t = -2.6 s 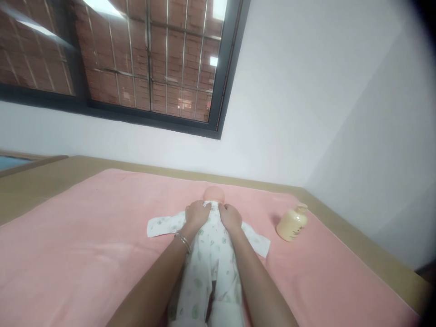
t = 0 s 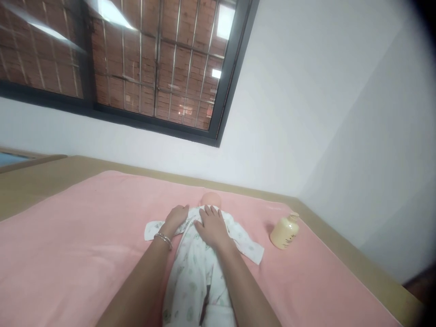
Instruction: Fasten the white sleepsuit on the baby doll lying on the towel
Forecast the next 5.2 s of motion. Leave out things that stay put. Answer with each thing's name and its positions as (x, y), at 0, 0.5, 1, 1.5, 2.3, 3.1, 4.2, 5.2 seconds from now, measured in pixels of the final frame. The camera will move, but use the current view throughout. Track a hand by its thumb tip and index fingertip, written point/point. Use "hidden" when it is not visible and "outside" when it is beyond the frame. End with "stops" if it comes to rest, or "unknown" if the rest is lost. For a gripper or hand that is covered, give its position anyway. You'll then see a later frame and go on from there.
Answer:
white patterned sleepsuit: (200, 250) (199, 250) (199, 252) (199, 252) (208, 247) (211, 248) stops
left hand: (189, 204)/(187, 212) (191, 204)/(187, 213) (191, 205)/(188, 214) (192, 208)/(189, 215) (214, 213)/(212, 214) (213, 210)/(213, 213) stops
right hand: (197, 219)/(201, 208) (202, 217)/(209, 206) (198, 218)/(206, 206) (204, 215)/(208, 207) (208, 278)/(206, 278) (208, 286)/(205, 282) (204, 281)/(201, 279) (209, 279)/(202, 272)

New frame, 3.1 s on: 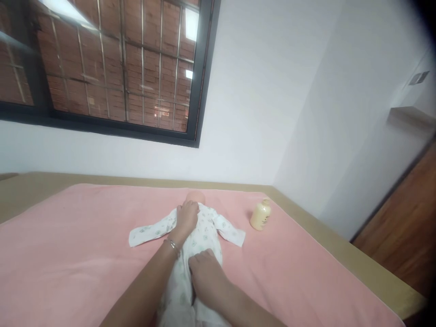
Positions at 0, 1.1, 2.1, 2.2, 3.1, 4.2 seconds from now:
white patterned sleepsuit: (198, 243) (198, 245) (200, 243) (200, 243) (199, 246) (197, 257)
right hand: (197, 277)/(194, 274) (193, 274)/(189, 273) (198, 271)/(191, 266) (199, 268)/(194, 266) (190, 278)/(193, 278) (205, 290)/(203, 296)

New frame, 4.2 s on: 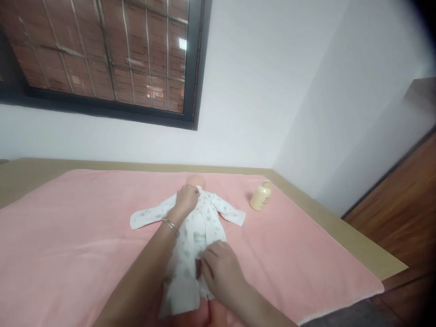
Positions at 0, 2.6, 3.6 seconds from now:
white patterned sleepsuit: (198, 236) (186, 216) (186, 216)
left hand: (197, 194)/(198, 198) (249, 179)/(262, 181) (199, 171)/(213, 167)

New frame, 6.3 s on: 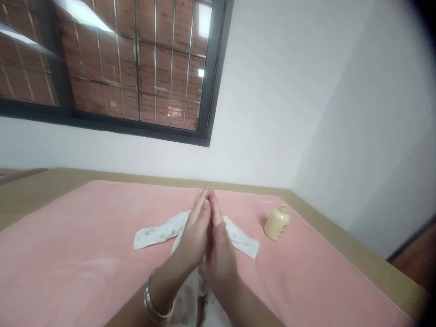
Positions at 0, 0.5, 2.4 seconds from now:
left hand: (210, 202)/(211, 190) (205, 199)/(204, 189) (264, 253)/(254, 209)
right hand: (222, 218)/(216, 197) (212, 221)/(208, 201) (248, 202)/(229, 187)

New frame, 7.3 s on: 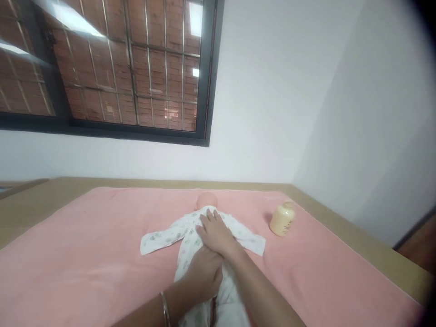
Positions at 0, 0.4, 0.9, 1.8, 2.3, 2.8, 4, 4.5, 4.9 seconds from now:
left hand: (219, 268)/(231, 259) (221, 268)/(233, 257) (223, 269)/(234, 259) (223, 268)/(234, 259) (222, 268)/(233, 253) (219, 264)/(227, 259) (201, 209)/(198, 216) stops
right hand: (199, 226)/(200, 215) (204, 222)/(205, 212) (203, 225)/(206, 212) (206, 219)/(209, 209) (203, 220)/(201, 212) (196, 237)/(197, 223) (207, 208)/(211, 216) stops

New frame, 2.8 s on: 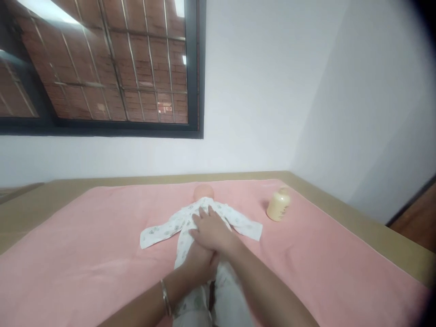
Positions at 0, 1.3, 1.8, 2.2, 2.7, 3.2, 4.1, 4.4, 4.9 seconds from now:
white patterned sleepsuit: (203, 243) (206, 232) (208, 235) (203, 238) (203, 240) (203, 242) (206, 238) stops
left hand: (216, 252)/(224, 246) (197, 201)/(195, 208) (197, 201)/(194, 208) (196, 200)/(195, 210) (197, 200)/(195, 209) stops
right hand: (192, 229)/(193, 215) (203, 200)/(209, 208) (205, 201)/(210, 208) (203, 201)/(208, 207) (202, 201)/(205, 209) (201, 201)/(206, 207) (205, 197)/(208, 205) stops

